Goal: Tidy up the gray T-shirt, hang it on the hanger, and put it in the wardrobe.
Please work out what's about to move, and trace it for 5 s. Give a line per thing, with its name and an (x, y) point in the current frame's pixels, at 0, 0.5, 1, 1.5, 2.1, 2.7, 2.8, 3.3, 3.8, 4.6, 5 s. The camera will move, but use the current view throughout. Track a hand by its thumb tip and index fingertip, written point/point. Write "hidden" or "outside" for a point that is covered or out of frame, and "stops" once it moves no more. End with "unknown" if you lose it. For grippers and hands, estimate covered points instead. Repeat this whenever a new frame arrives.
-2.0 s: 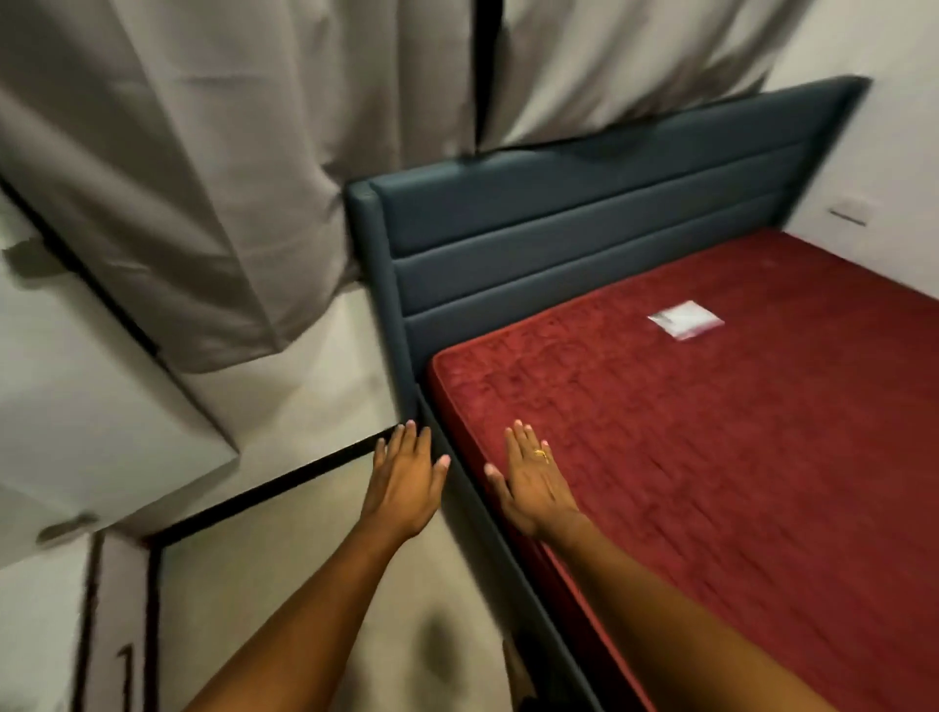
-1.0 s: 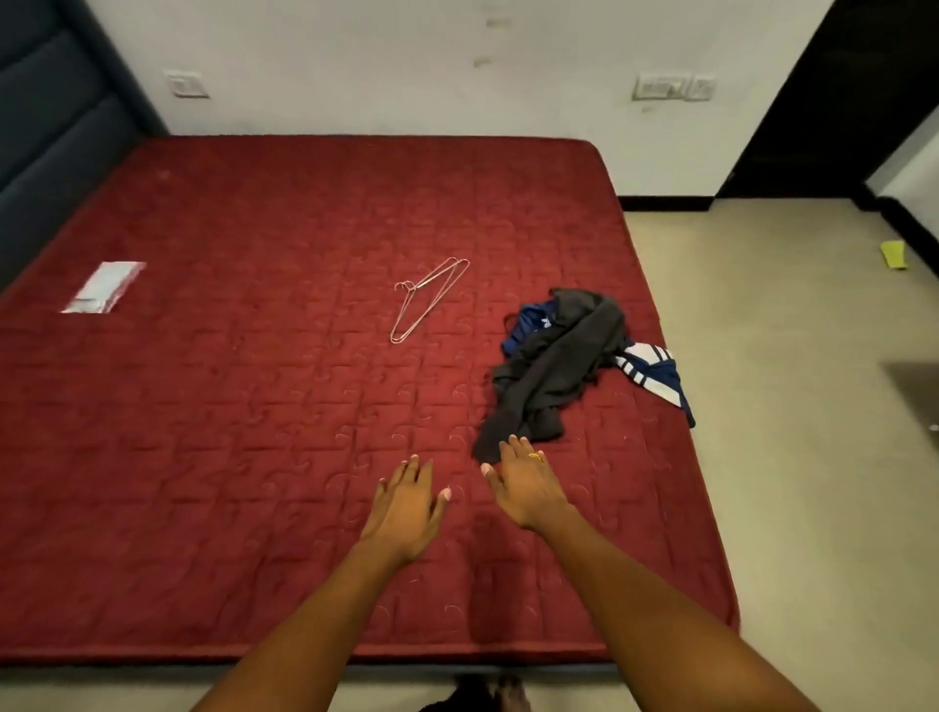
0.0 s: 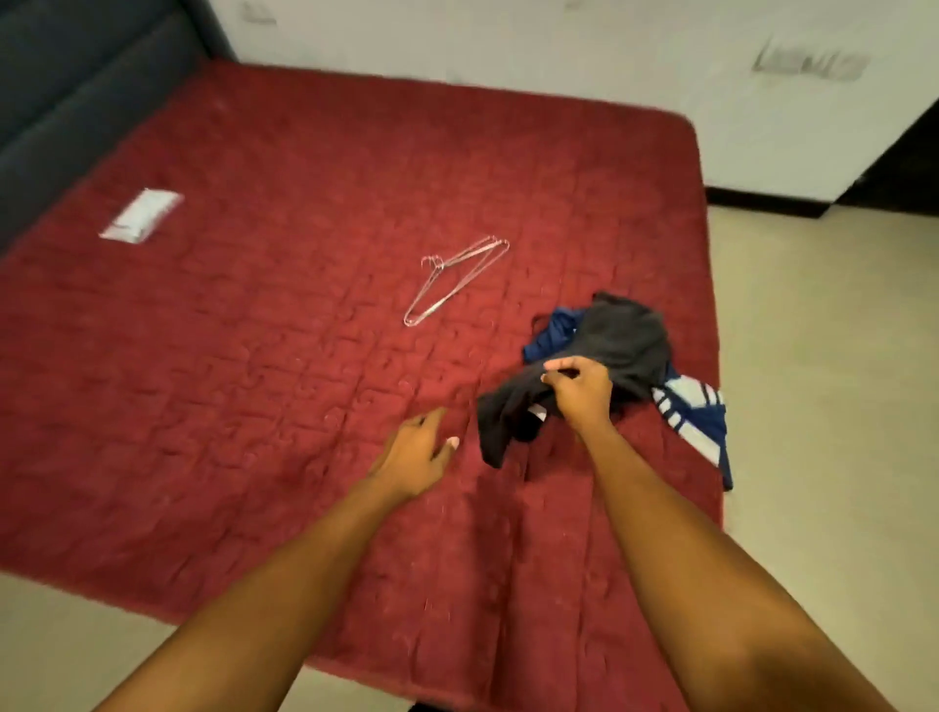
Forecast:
dark gray polo T-shirt: (587, 360) (403, 275) outside outside outside outside outside (43, 516) (126, 471) (177, 440) (177, 440)
left hand: (456, 440)/(439, 415) (237, 199)/(234, 200) outside unknown
right hand: (544, 383)/(543, 374) (377, 26)/(357, 37) outside outside outside outside outside (34, 367)/(65, 366) (126, 328)/(139, 323) (155, 380)/(159, 364) (233, 414)/(227, 394)

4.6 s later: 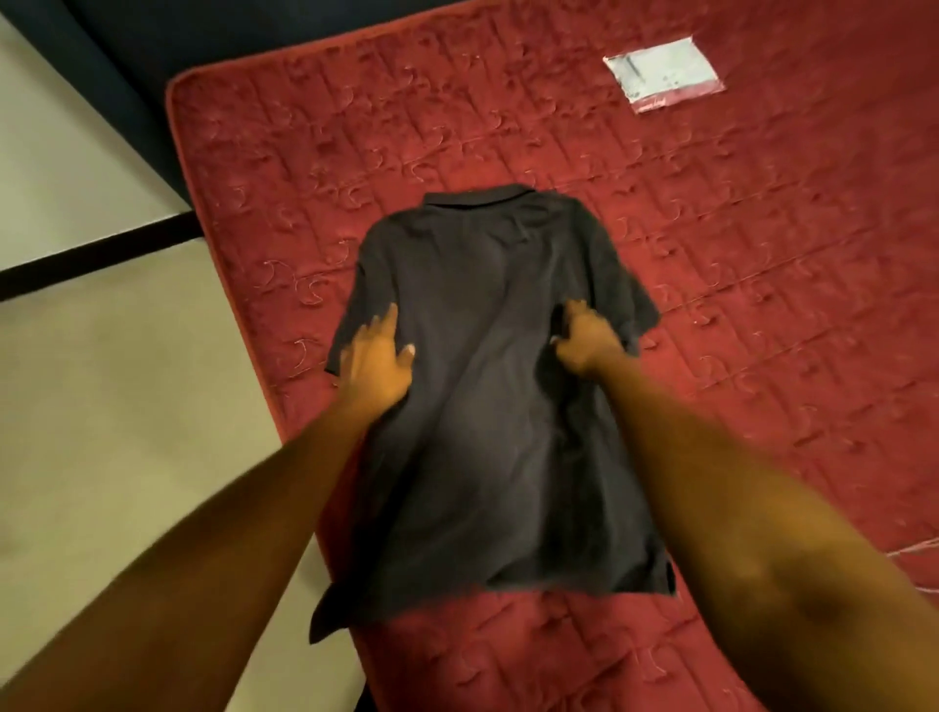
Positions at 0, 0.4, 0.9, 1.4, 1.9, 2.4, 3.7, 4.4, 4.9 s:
dark gray polo T-shirt: (487, 404) (487, 404) (520, 422) (549, 543) (576, 600) (567, 580) (557, 468) (544, 550) (543, 572)
left hand: (407, 353)/(385, 312) (406, 508)/(369, 476) (442, 547)/(400, 547) outside outside (526, 711)/(492, 683) (572, 388)/(575, 369) (621, 468)/(592, 447) (614, 457)/(598, 438)
right hand: (555, 346)/(566, 317) (586, 466)/(599, 433) (629, 492)/(628, 477) (708, 653)/(705, 631) (768, 692)/outside (737, 628)/(748, 604) (736, 391)/(742, 396) (719, 600)/(734, 593) (756, 707)/(760, 683)

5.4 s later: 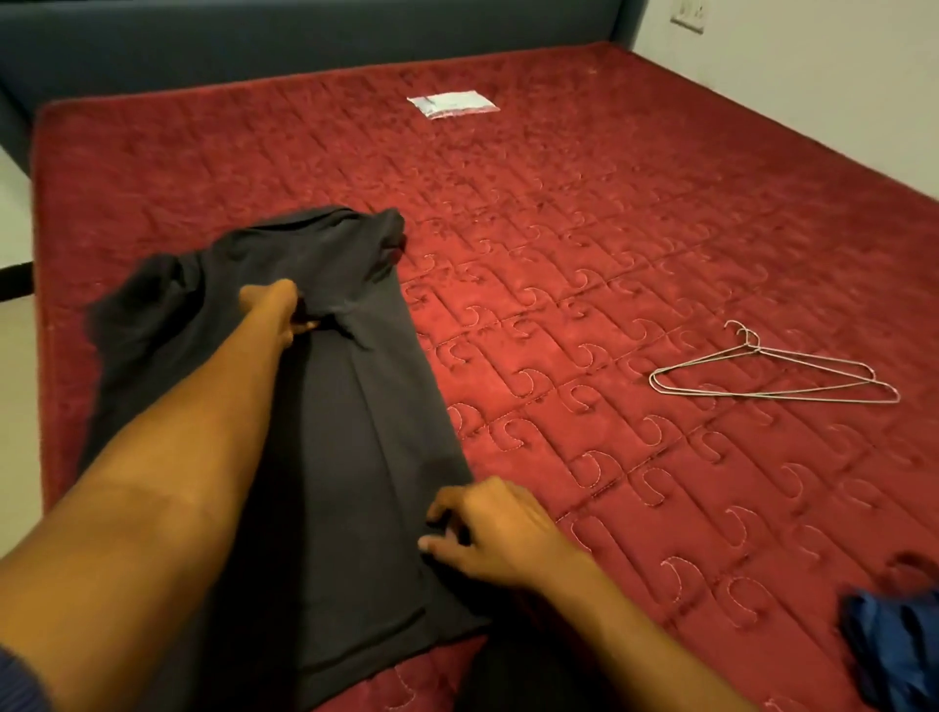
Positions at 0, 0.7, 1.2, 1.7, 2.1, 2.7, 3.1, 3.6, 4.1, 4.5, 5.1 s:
dark gray polo T-shirt: (315, 448) (321, 381) (305, 366) (304, 366) (299, 374) (313, 363) (299, 382) (271, 400) (255, 402) (242, 384) (233, 379)
left hand: (298, 290)/(282, 284) (316, 238)/(319, 249) (273, 238)/(270, 240) (271, 268)/(254, 270) (273, 282)/(277, 286) (319, 212)/(311, 231) (328, 293)/(336, 300) (136, 298)/(102, 296) (35, 288)/(24, 299) (3, 303)/outside (14, 346)/(8, 328)
right hand: (423, 543)/(429, 513) (413, 250)/(396, 227) (398, 227)/(394, 224) (369, 229)/(385, 223) (341, 238)/(344, 250) (379, 265)/(370, 276) (382, 296)/(395, 272) (277, 299)/(273, 288) (211, 321)/(209, 314) (129, 278)/(121, 278) (107, 272)/(74, 263)

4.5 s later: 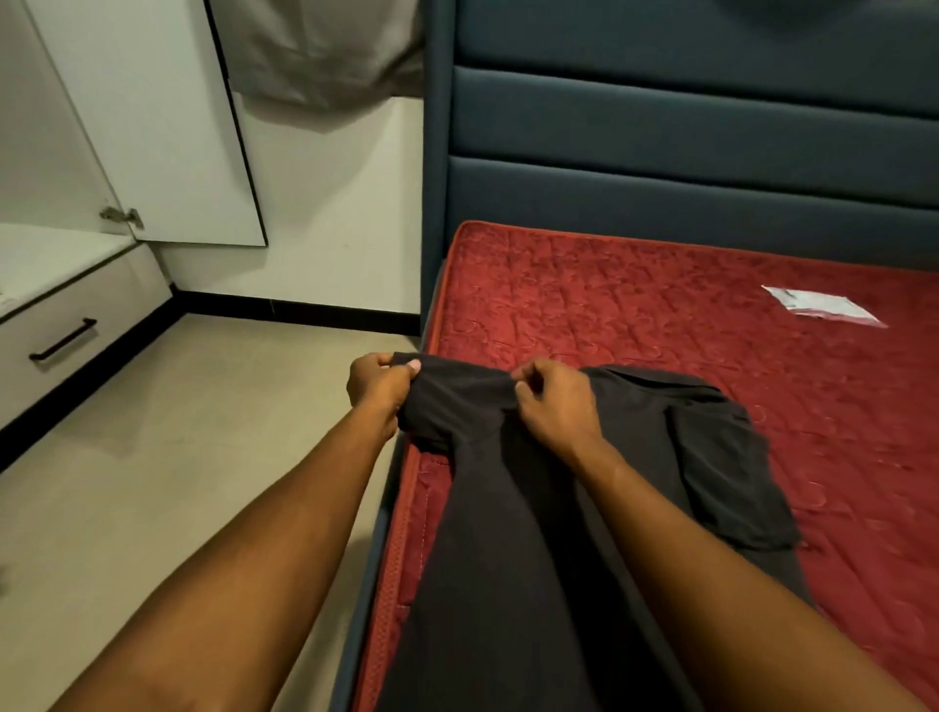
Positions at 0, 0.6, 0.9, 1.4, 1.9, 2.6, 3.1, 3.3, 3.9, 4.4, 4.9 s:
dark gray polo T-shirt: (565, 543) (551, 527) (562, 533) (577, 660) (669, 694) outside outside outside (619, 582) (624, 564) (644, 662)
left hand: (419, 368)/(408, 365) (411, 408)/(412, 389) (452, 372)/(449, 345) (486, 583)/(437, 553) outside/(588, 601) outside outside outside (547, 419)/(541, 414) (558, 410)/(550, 380) (603, 488)/(578, 439)
right hand: (523, 390)/(515, 385) (488, 367)/(469, 351) (512, 359)/(496, 387) (513, 424)/(520, 422) (631, 395)/(633, 391) outside outside outside (641, 429)/(648, 444) (650, 442)/(670, 444) (654, 507)/(712, 478)

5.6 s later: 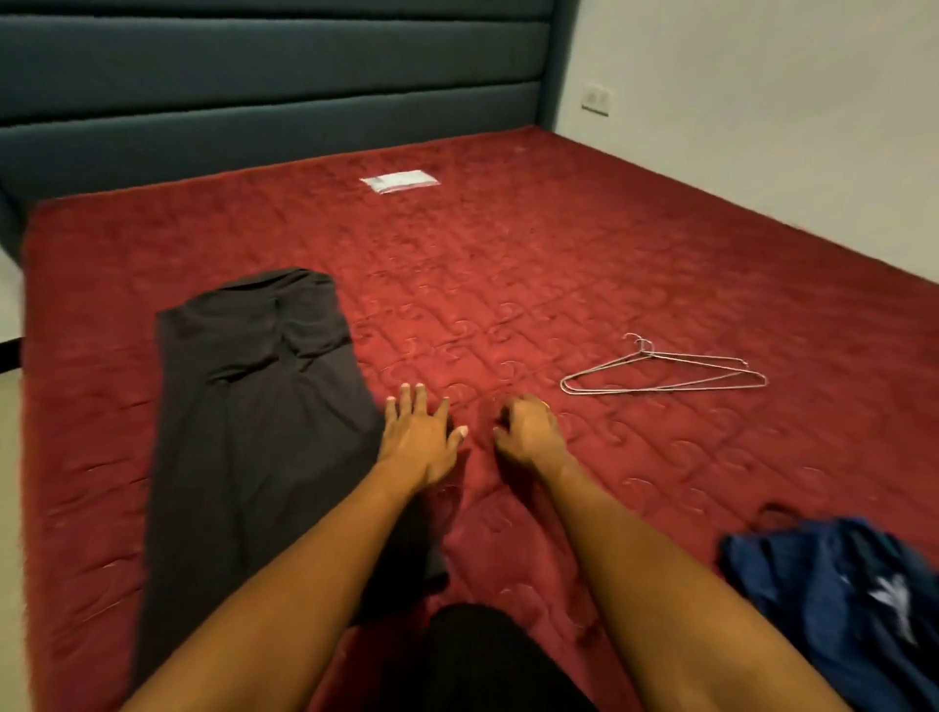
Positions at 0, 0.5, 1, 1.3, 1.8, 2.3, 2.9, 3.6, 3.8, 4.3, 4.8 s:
dark gray polo T-shirt: (271, 448) (271, 448) (271, 448) (271, 448) (271, 448) (271, 448) (271, 448) (271, 448) (267, 424) (263, 417) (275, 440)
silver wire hanger: (662, 376) (623, 380) (527, 407) (494, 436) (356, 449) (378, 450) (443, 484) (319, 454) (308, 469) stops
silver wire hanger: (654, 370) (654, 370) (654, 370) (654, 370) (503, 394) (510, 404) (491, 387) (531, 374) stops
left hand: (463, 425)/(443, 394) (455, 419)/(458, 405) (389, 400)/(404, 421) (376, 440)/(400, 444) (242, 455)/(264, 473) (259, 449)/(271, 469) (312, 435)/(316, 456) (181, 459)/(171, 494) (186, 382)/(166, 401) (136, 354)/(149, 337) (157, 412)/(168, 391)
right hand: (498, 433)/(506, 428) (531, 399)/(533, 395) (426, 410)/(420, 396) (375, 452)/(379, 437) (362, 425)/(369, 407) (438, 413)/(426, 401) (428, 394)/(419, 392) (309, 340)/(306, 344) (252, 338)/(268, 343) (185, 318)/(193, 310) (176, 413)/(190, 407)

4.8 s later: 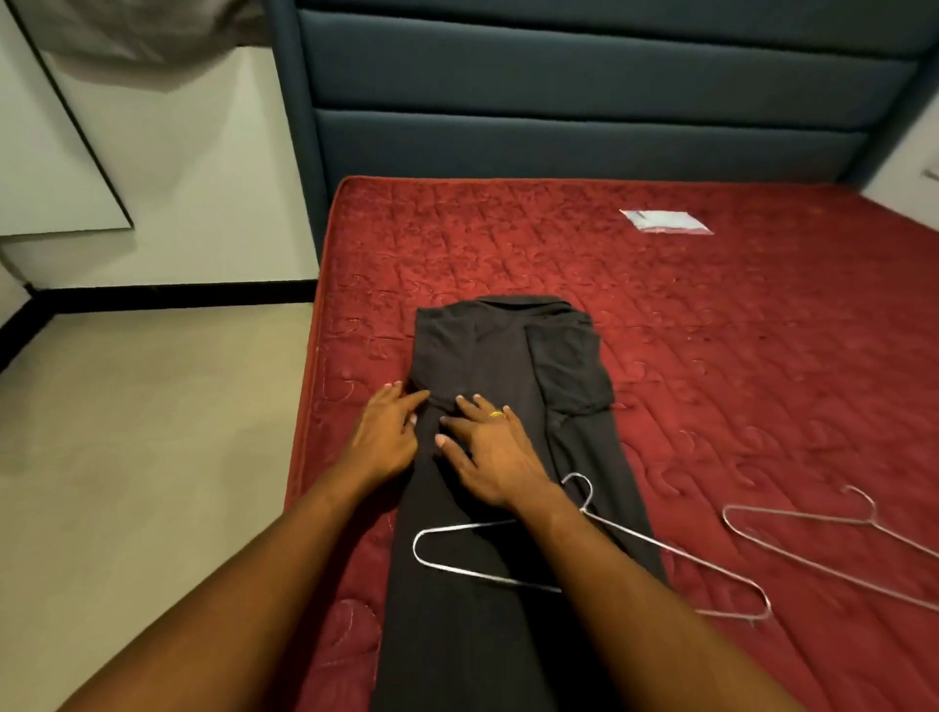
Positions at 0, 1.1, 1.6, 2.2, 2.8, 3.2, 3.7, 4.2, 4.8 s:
dark gray polo T-shirt: (506, 492) (506, 492) (516, 517) (531, 497) (531, 445) (515, 396) (518, 339) stops
silver wire hanger: (590, 555) (516, 690) (514, 657) (508, 582) (508, 582) (508, 582) (508, 582) (508, 582) (512, 545)
left hand: (411, 420)/(422, 398) outside outside outside/(422, 701) (432, 410)/(447, 404) (445, 299)/(451, 292) (481, 316)/(477, 301) (456, 389)/(445, 363) (426, 489)/(432, 421)
right hand: (439, 438)/(444, 429) outside outside outside/(673, 708) (645, 427)/(649, 421) (592, 312)/(596, 304) (531, 310)/(539, 289) (554, 381)/(563, 352) (578, 517)/(561, 498)

